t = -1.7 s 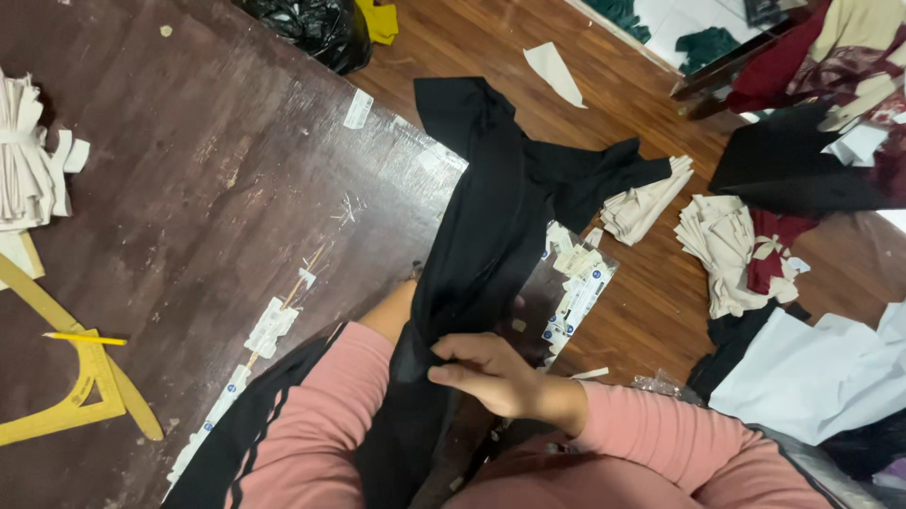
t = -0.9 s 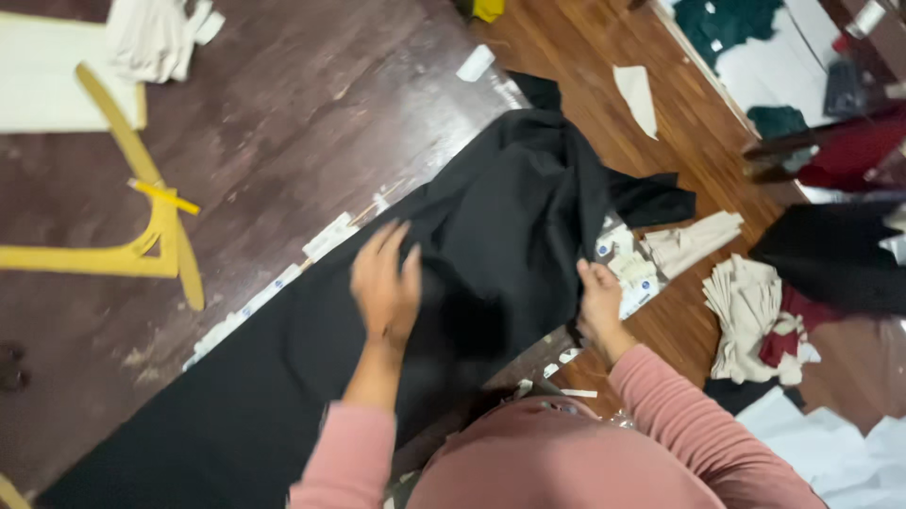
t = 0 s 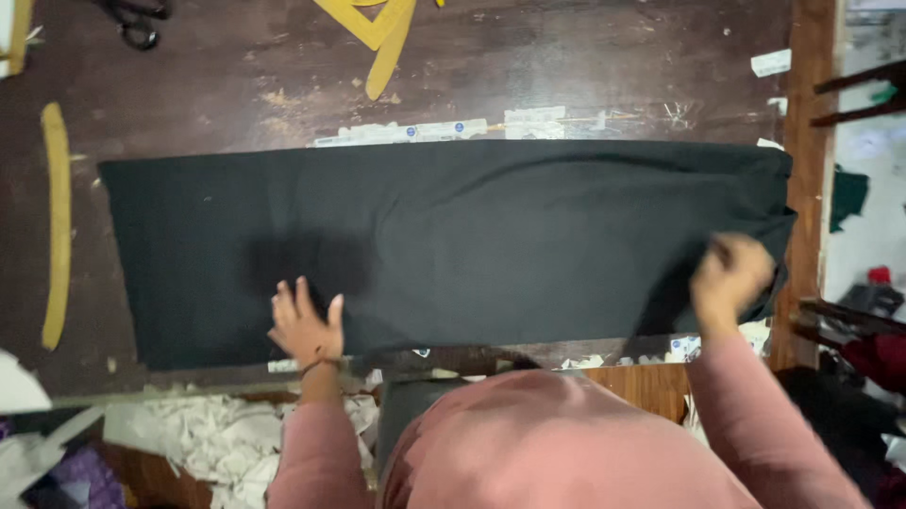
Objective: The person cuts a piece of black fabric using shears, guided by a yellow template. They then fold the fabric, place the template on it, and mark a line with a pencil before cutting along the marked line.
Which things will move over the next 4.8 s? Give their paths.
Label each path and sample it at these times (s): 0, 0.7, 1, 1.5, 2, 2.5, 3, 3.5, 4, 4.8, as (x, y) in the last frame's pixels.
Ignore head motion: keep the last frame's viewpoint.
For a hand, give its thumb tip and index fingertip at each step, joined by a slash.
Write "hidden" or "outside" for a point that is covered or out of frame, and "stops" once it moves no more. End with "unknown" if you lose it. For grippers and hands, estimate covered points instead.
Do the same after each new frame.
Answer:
long black fabric piece: (432, 252) (417, 217) (467, 206) (605, 240) (650, 215) (648, 216) (637, 220) (613, 229) (530, 210) (463, 240)
left hand: (344, 305)/(305, 285) (262, 311)/(203, 294) (268, 273)/(223, 255) (783, 106)/(791, 100) (796, 84)/(778, 89) (789, 84)/(782, 83) (790, 96)/(779, 84) (849, 81)/(865, 44) (458, 241)/(434, 210) (214, 344)/(179, 337)
right hand: (722, 262)/(728, 244) (594, 131)/(602, 104) (759, 246)/(763, 246) (784, 255)/(793, 254) (807, 262)/(821, 261) (817, 223)/(814, 224) (787, 254)/(790, 249) (814, 256)/(817, 258) (832, 267)/(852, 263) (476, 307)/(476, 286)

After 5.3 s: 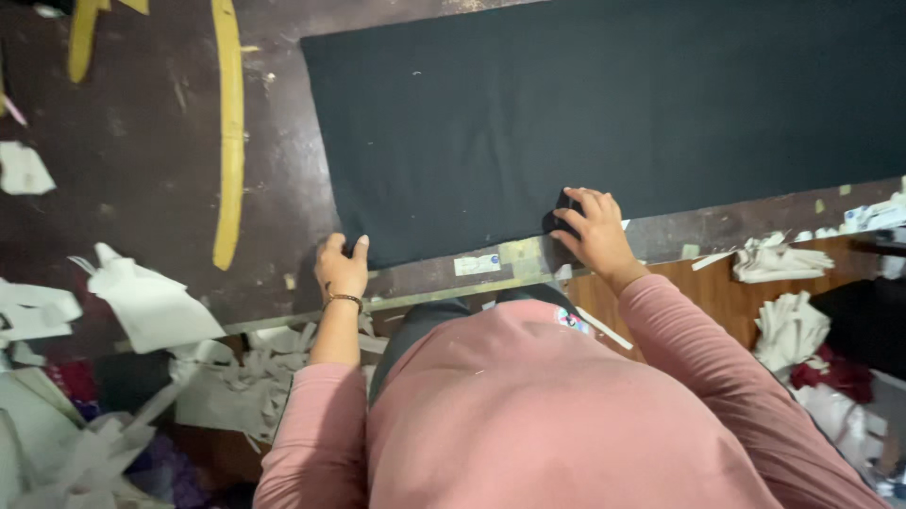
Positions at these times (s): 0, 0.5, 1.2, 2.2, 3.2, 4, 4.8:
long black fabric piece: (637, 106) (633, 120) (624, 116) (605, 115) (552, 153) (598, 168) (659, 173)
left hand: (365, 247)/(347, 246) (350, 253)/(344, 255) (367, 256)/(349, 257) (323, 201)/(307, 203) (456, 198)/(459, 178) (850, 18)/(846, 18) outside
right hand: (551, 240)/(557, 220) (545, 242)/(552, 225) (593, 220)/(587, 213) (671, 188)/(664, 182) (644, 242)/(639, 234) outside outside

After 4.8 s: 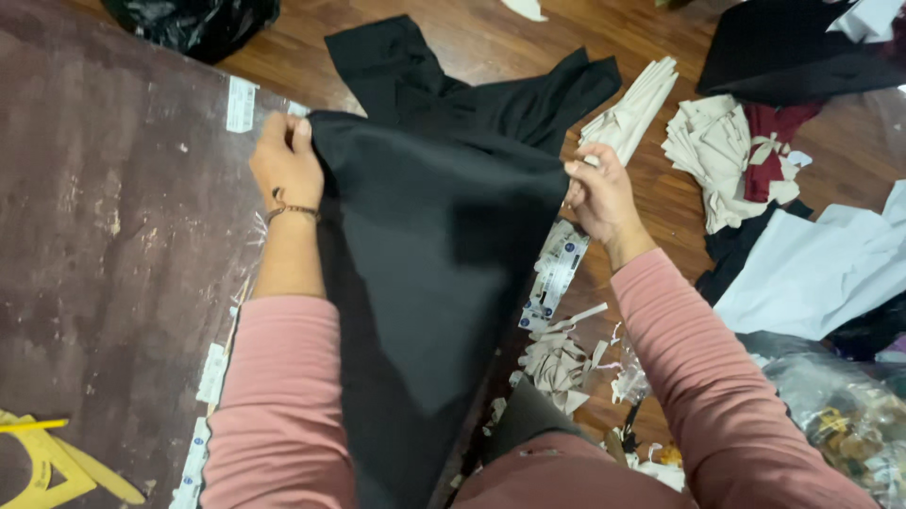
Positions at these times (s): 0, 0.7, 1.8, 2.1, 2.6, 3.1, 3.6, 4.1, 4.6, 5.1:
long black fabric piece: (403, 368) (401, 373) (371, 396) (371, 396) (371, 396) (338, 462) (323, 482) (325, 483) (315, 482) outside
left hand: (309, 128)/(307, 137) (310, 121)/(307, 129) (333, 481)/(293, 487) (331, 491)/(292, 498) outside outside outside outside outside outside
right hand: (566, 175)/(579, 158) (567, 197)/(583, 178) (370, 331)/(351, 300) (298, 356)/(267, 335) (291, 428)/(260, 406) outside outside outside outside outside

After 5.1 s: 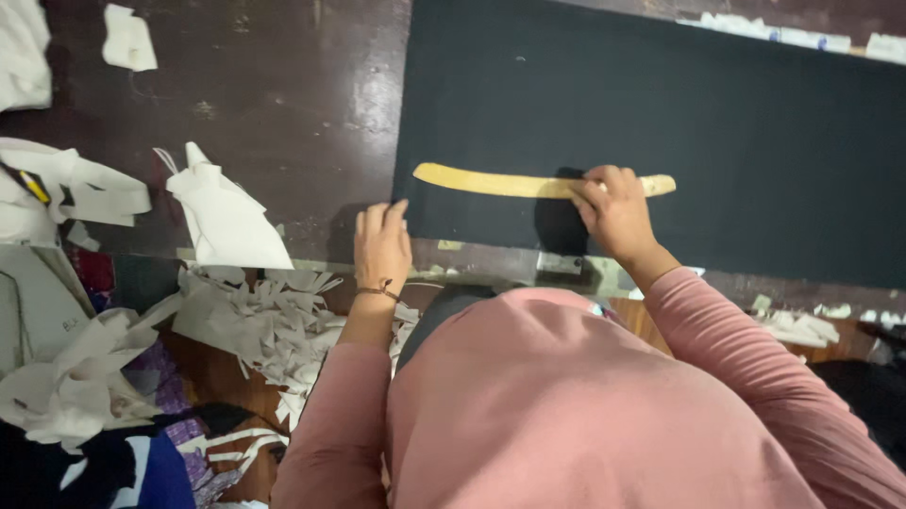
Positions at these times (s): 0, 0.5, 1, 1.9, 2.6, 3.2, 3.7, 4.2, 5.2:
curved yellow template strip: (542, 187) (542, 207) (541, 189) (535, 210) (545, 211) stops
left hand: (404, 233)/(407, 213) (470, 258)/(470, 226) (473, 282)/(469, 250) (475, 262)/(470, 227) (473, 248)/(463, 225) (409, 221)/(396, 222) (406, 229)/(415, 207) (407, 213)/(391, 203) (414, 232)/(419, 213)
right hand: (577, 209)/(577, 194) (603, 240)/(606, 221) (624, 218)/(616, 206) (670, 262)/(664, 253) (664, 273)/(657, 252) (658, 275)/(653, 253) stops

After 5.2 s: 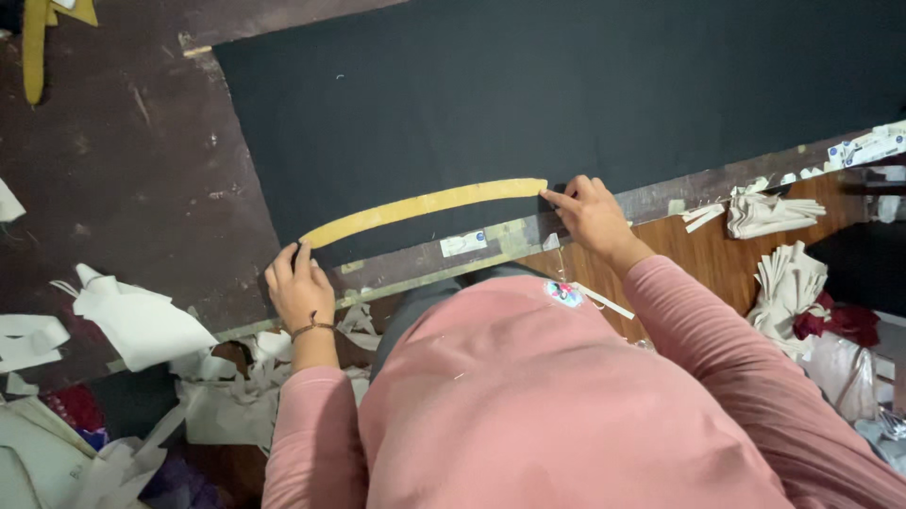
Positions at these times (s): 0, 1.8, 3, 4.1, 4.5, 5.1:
yellow L-shaped ruler: hidden outside (563, 87) (563, 106) stops
yellow pencil: hidden outside (605, 191) (622, 181) (631, 170) (628, 175)
left hand: (312, 269)/(309, 251) (422, 306)/(417, 288) (541, 257)/(545, 233) (581, 243)/(578, 215) stops
right hand: (558, 218)/(544, 202) outside (623, 203)/(613, 184) (642, 192)/(622, 175) stops

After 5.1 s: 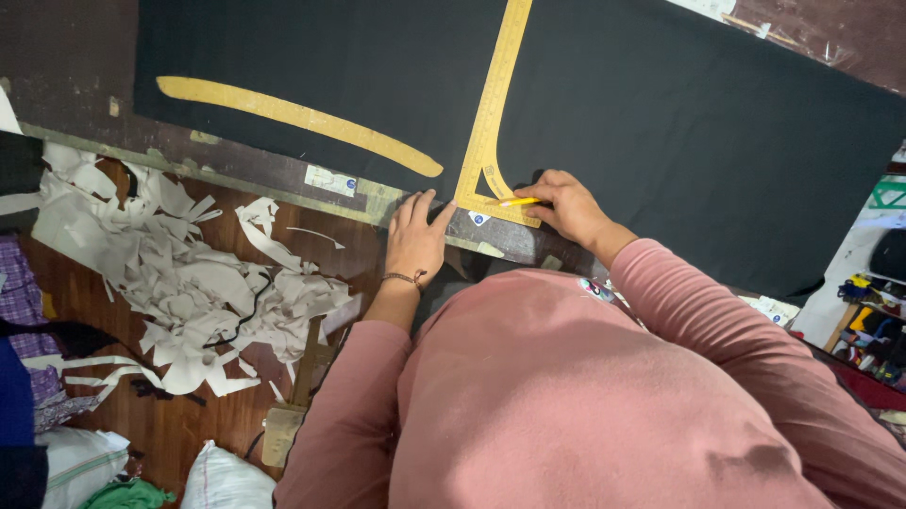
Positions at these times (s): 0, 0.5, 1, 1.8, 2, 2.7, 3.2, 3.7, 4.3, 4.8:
curved yellow template strip: (304, 116) (304, 116) (304, 116) (304, 116) (304, 116) (304, 116) (304, 116) (304, 116) (274, 79) outside
yellow L-shaped ruler: (493, 99) (495, 85) (495, 86) (505, 56) (501, 82) (514, 37) (513, 37) outside outside outside
yellow pencil: (518, 202) (512, 200) (532, 147) (463, 170) (477, 93) (534, 30) (509, 204) (595, 92) outside outside
left hand: (441, 241)/(454, 215) (476, 234)/(484, 209) (489, 232)/(487, 205) (490, 236)/(487, 205) (491, 231)/(486, 204) (466, 207)/(468, 193) (448, 209)/(456, 196) (437, 193)/(447, 183) (371, 108)/(376, 108) outside
right hand: (526, 221)/(516, 201) (524, 220)/(515, 200) (546, 168)/(534, 151) (463, 155)/(474, 155) (492, 78)/(495, 82) (543, 49)/(549, 12) (518, 224)/(515, 189) (611, 124)/(617, 69) outside outside

